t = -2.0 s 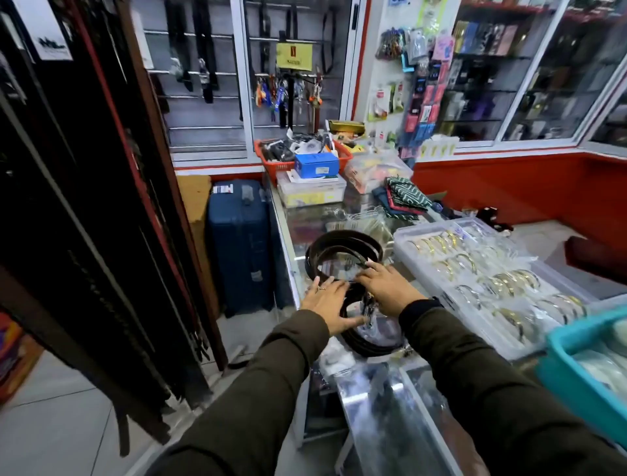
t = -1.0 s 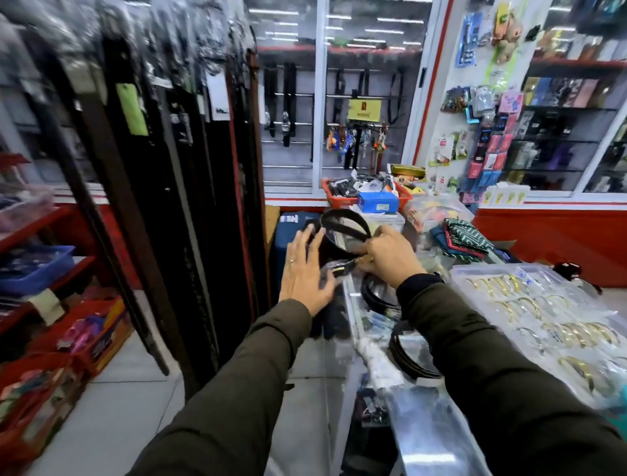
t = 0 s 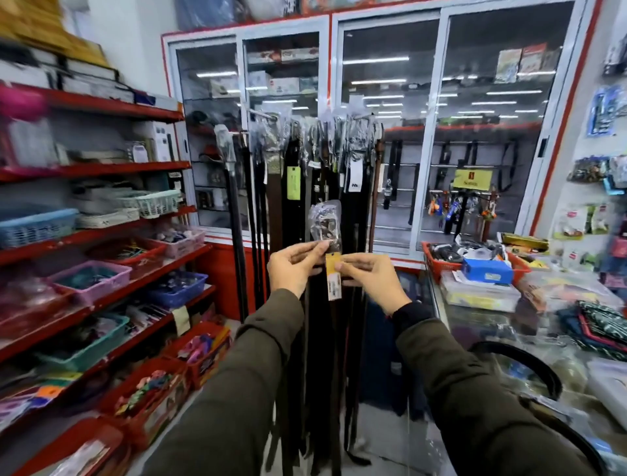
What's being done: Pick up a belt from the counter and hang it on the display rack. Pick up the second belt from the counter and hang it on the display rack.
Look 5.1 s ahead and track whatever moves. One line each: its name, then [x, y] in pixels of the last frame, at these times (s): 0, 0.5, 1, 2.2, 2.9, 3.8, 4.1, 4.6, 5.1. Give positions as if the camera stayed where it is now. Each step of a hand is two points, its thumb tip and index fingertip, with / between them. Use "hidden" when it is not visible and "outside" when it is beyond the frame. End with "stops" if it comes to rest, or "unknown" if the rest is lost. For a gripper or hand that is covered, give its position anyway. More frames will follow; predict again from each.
dark brown belt with yellow tag: [335, 329] [274, 265] [251, 243] [258, 258] stops
dark leather belt with yellow tag: [571, 440] [571, 440] [571, 440] [571, 440] [551, 441] [535, 428] [482, 394] [384, 358] [312, 313]
left hand: [327, 246]/[324, 245] [260, 176]/[261, 175] [241, 137]/[243, 141] [342, 274]/[335, 249] [528, 443]/[532, 420] [561, 459]/[569, 452] [480, 384]/[479, 371] [384, 317]/[382, 308] [306, 233]/[303, 227]
right hand: [338, 267]/[337, 262] [272, 178]/[273, 174] [254, 140]/[252, 143] [362, 274]/[369, 246] outside/[596, 472] [569, 473]/[569, 469] [493, 380]/[500, 376] [390, 319]/[391, 312] [316, 235]/[316, 227]

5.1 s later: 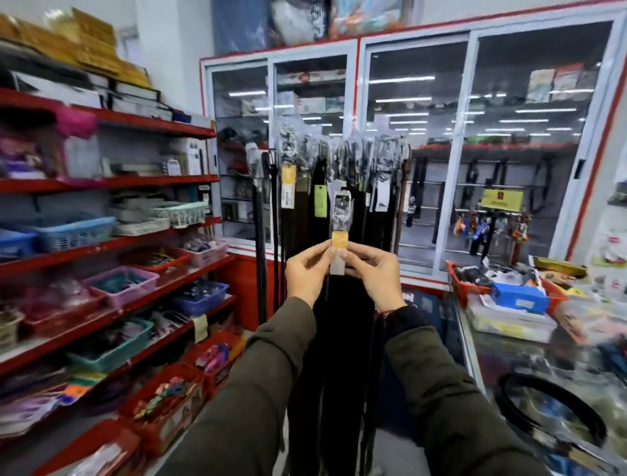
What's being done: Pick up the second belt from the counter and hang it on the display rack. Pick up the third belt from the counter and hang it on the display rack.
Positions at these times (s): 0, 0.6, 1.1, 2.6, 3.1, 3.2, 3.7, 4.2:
dark leather belt with yellow tag: [336, 334] [279, 263] [281, 273] hidden hidden hidden [297, 238] [297, 238]
black belt with silver buckle: [551, 414] hidden hidden [546, 403] [527, 386] [518, 375] [454, 358] [401, 324]
left hand: [333, 252]/[330, 246] [276, 165]/[274, 163] [272, 193]/[270, 178] [529, 427]/[541, 415] [546, 408]/[546, 406] [535, 394]/[536, 391] [451, 343]/[451, 334] [406, 274]/[402, 269]
right hand: [343, 255]/[343, 247] [290, 164]/[286, 164] [302, 192]/[296, 182] [564, 458]/[564, 457] [553, 426]/[551, 422] [546, 408]/[544, 402] [464, 345]/[468, 337] [422, 275]/[423, 268]

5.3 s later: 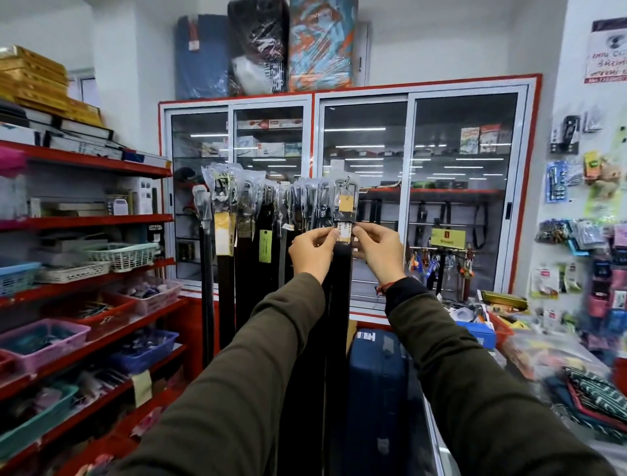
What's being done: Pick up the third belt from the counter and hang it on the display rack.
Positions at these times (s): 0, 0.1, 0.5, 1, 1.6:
black belt with silver buckle: [339, 319] [340, 317] [333, 296] stops
left hand: [335, 231]/[333, 231] [332, 234]/[331, 228] [336, 234]/[332, 198] [320, 231]/[318, 198] [221, 228]/[218, 195]
right hand: [356, 230]/[354, 227] [362, 232]/[360, 224] [345, 233]/[354, 202] [336, 229]/[345, 201] [237, 229]/[240, 197]

